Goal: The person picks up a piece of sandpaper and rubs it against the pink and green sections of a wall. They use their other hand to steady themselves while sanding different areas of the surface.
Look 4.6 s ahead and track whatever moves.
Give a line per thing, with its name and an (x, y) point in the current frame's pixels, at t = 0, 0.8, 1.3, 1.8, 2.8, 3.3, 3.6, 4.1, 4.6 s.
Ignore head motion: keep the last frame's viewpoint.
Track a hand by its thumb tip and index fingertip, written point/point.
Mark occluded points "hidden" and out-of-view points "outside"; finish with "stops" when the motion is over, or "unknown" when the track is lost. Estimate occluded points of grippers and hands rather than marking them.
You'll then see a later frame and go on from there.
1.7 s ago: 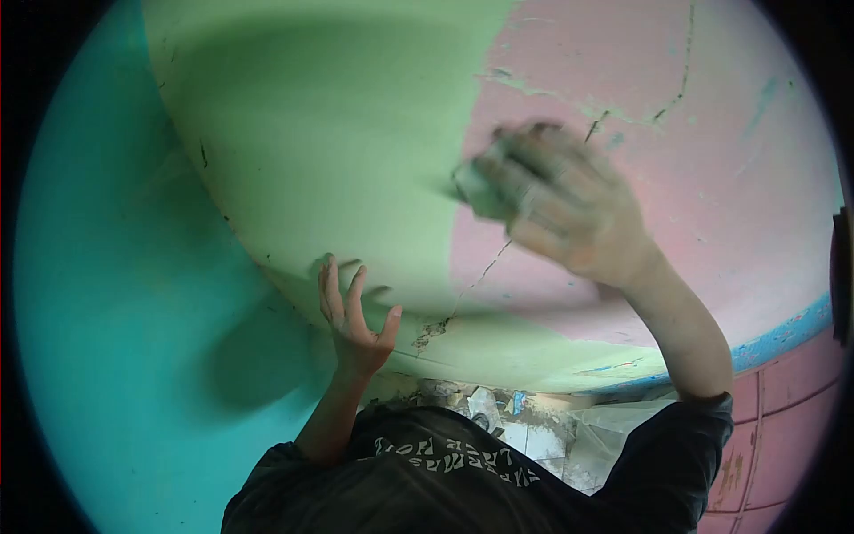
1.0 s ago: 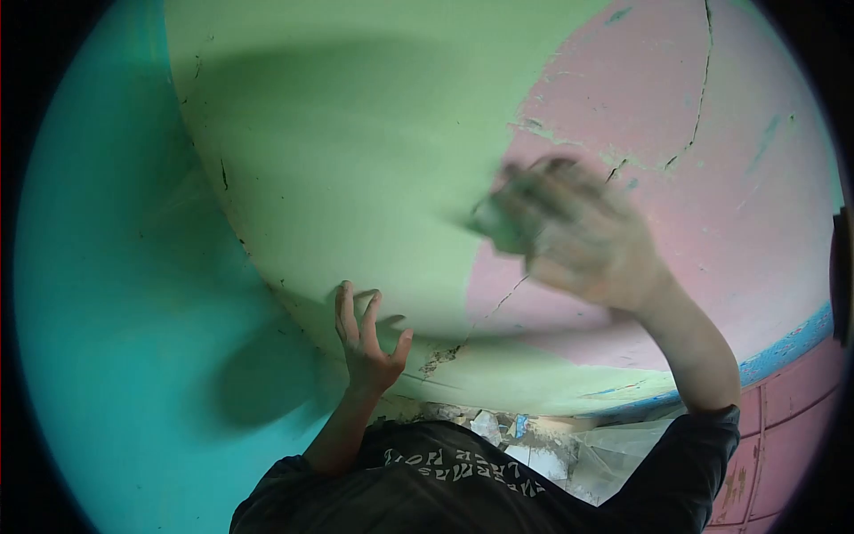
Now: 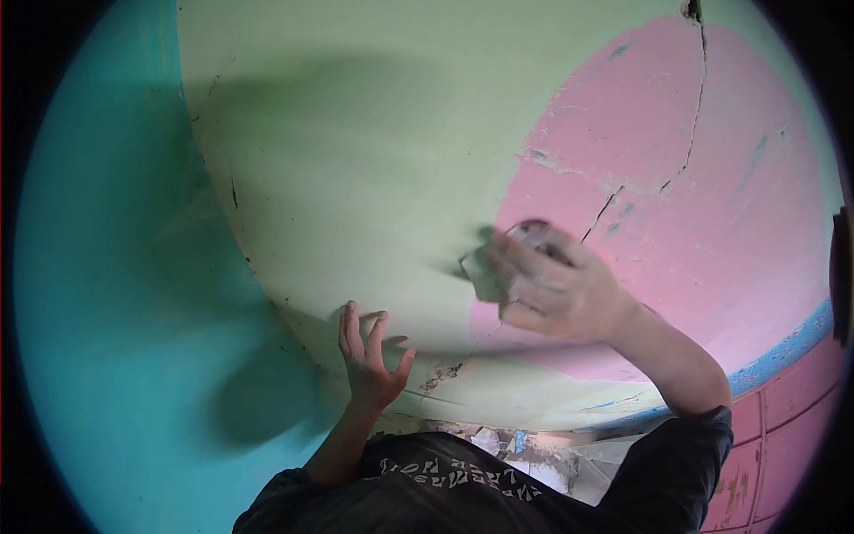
folded pale sandpaper: (494, 267) (508, 239) (528, 215) (499, 272) (512, 238) (574, 148) (626, 87) (578, 206) (711, 276)
right hand: (523, 292)/(528, 285) (529, 268)/(540, 261) (538, 269)/(525, 242) (513, 320)/(505, 306) (532, 270)/(524, 260) (572, 210)/(563, 184) (634, 146)/(638, 114) (597, 227)/(596, 220) (693, 290)/(699, 290)

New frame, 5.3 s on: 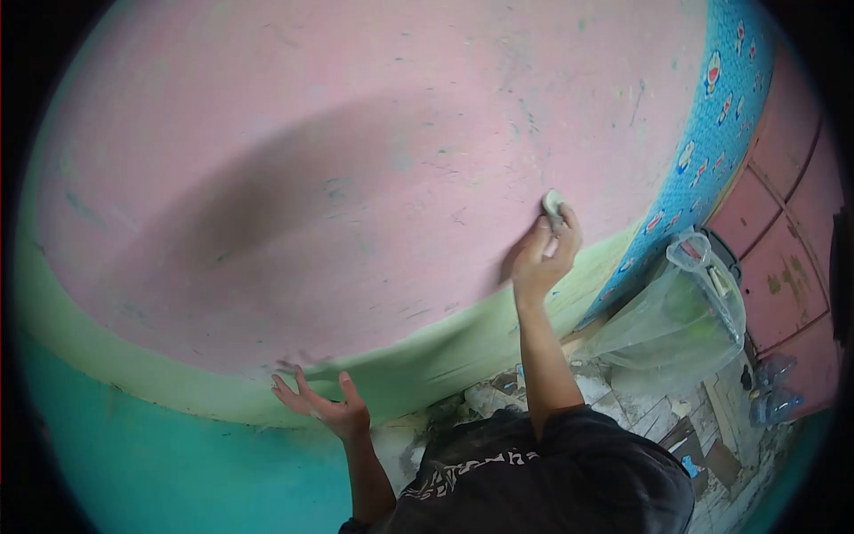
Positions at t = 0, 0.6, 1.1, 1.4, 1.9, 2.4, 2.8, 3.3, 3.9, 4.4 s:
folded pale sandpaper: (554, 207) (549, 224) (563, 205) (615, 184) (629, 182) (652, 172) (641, 175) (645, 171) (674, 140) (678, 135)
left hand: (338, 376)/(295, 366) (310, 381)/(262, 382) (319, 347)/(278, 345) (346, 340)/(300, 339) (476, 288)/(423, 290) (518, 266)/(468, 269) (525, 266)/(477, 266) (532, 260)/(482, 260) (542, 253)/(481, 261) (536, 251)/(480, 264)
right hand: (529, 227)/(532, 222) (546, 231)/(543, 223) (568, 213)/(577, 195) (610, 195)/(612, 189) (636, 186)/(637, 169) (653, 181)/(653, 165) (648, 179)/(649, 171) (649, 179)/(650, 163) (666, 151)/(666, 147) (671, 147)/(674, 137)

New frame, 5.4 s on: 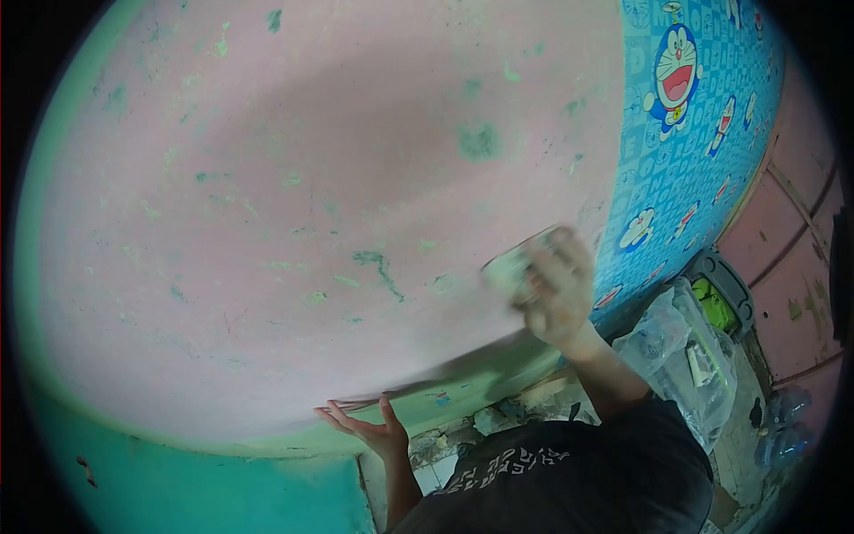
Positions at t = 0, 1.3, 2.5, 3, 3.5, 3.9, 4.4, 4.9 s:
folded pale sandpaper: (514, 268) (365, 378) (386, 384) (394, 380) (284, 417) (294, 416) (282, 422) (279, 423)
left hand: (381, 396)/(326, 400) (286, 448)/(256, 436) (304, 453)/(268, 441) (269, 458)/(239, 448) (235, 460)/(213, 451) (231, 457)/(209, 444) (235, 457)/(213, 443) unknown
right hand: (544, 271)/(548, 244) (383, 383)/(379, 372) (398, 389)/(393, 384) (386, 392)/(390, 381) (290, 421)/(289, 416) (298, 424)/(292, 422) (294, 430)/(285, 426) (286, 432)/(282, 431)

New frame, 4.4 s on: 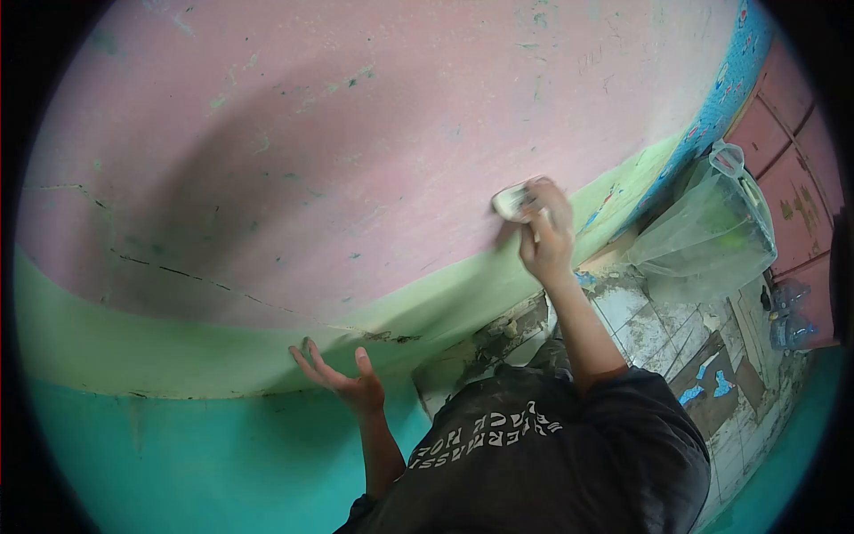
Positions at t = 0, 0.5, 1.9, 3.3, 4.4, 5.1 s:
folded pale sandpaper: (515, 203) (517, 202) (638, 131) (682, 109) (679, 101) (687, 96)
right hand: (535, 212)/(533, 199) (526, 215)/(529, 210) (639, 147)/(646, 126) (688, 117)/(687, 108) (689, 109)/(688, 98) (691, 106)/(693, 91)

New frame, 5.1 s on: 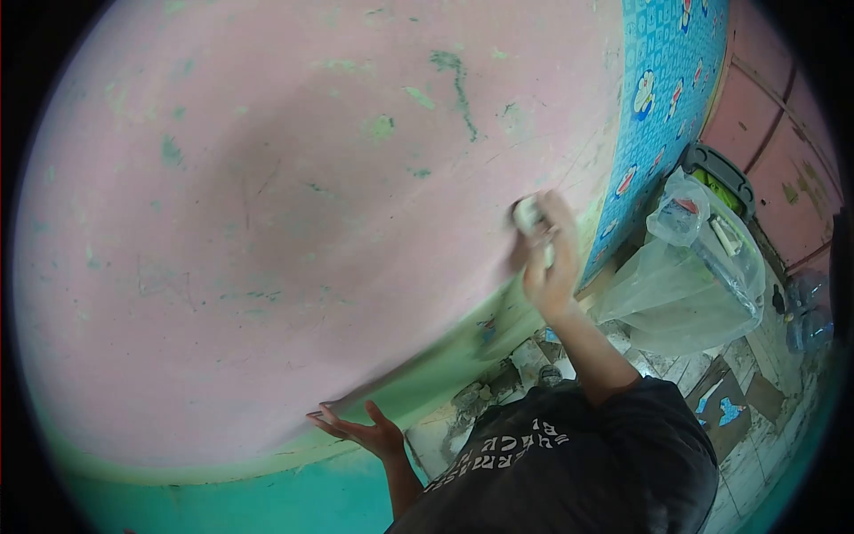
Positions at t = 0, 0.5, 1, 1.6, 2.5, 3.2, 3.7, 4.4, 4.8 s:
folded pale sandpaper: (530, 215) (499, 239) (484, 247) (584, 152) (577, 156) (599, 132) (605, 128) (571, 157) (607, 124)
left hand: (366, 399)/(318, 406) (315, 420)/(279, 426) (322, 424)/(286, 428) (349, 390)/(306, 407) (412, 346)/(360, 365) (417, 345)/(367, 363) (419, 344)/(368, 362) (422, 344)/(371, 360) (437, 344)/(380, 358)
right hand: (538, 231)/(541, 200) (509, 251)/(506, 241) (487, 268)/(496, 241) (588, 164)/(590, 157) (590, 170)/(586, 146) (605, 145)/(602, 145) (600, 149)/(603, 146) (595, 161)/(595, 163) (606, 143)/(609, 141)

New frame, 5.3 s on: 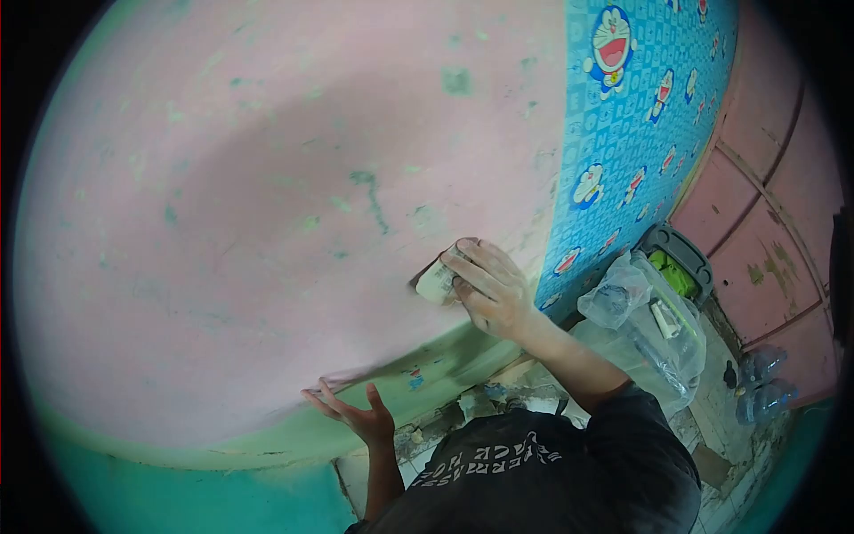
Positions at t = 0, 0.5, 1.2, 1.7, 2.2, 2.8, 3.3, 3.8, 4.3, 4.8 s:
folded pale sandpaper: (440, 279) (470, 188) (295, 245) (215, 182) (103, 217) (54, 204) (72, 290) (96, 329) (80, 316) (53, 269)
left hand: (369, 385)/(318, 383) (289, 430)/(251, 428) (253, 436)/(217, 427) (230, 432)/(196, 424) (161, 409)/(126, 400) (73, 359)/(45, 341) (72, 361)/(43, 344) stops
right hand: (471, 278)/(468, 268) (454, 209)/(454, 195) (321, 253)/(305, 253) (245, 199)/(223, 195) (130, 233)/(111, 239) (77, 218)/(62, 230) (79, 288)/(75, 297) (94, 307)/(88, 318) (90, 315)/(85, 326) (67, 273)/(61, 283)

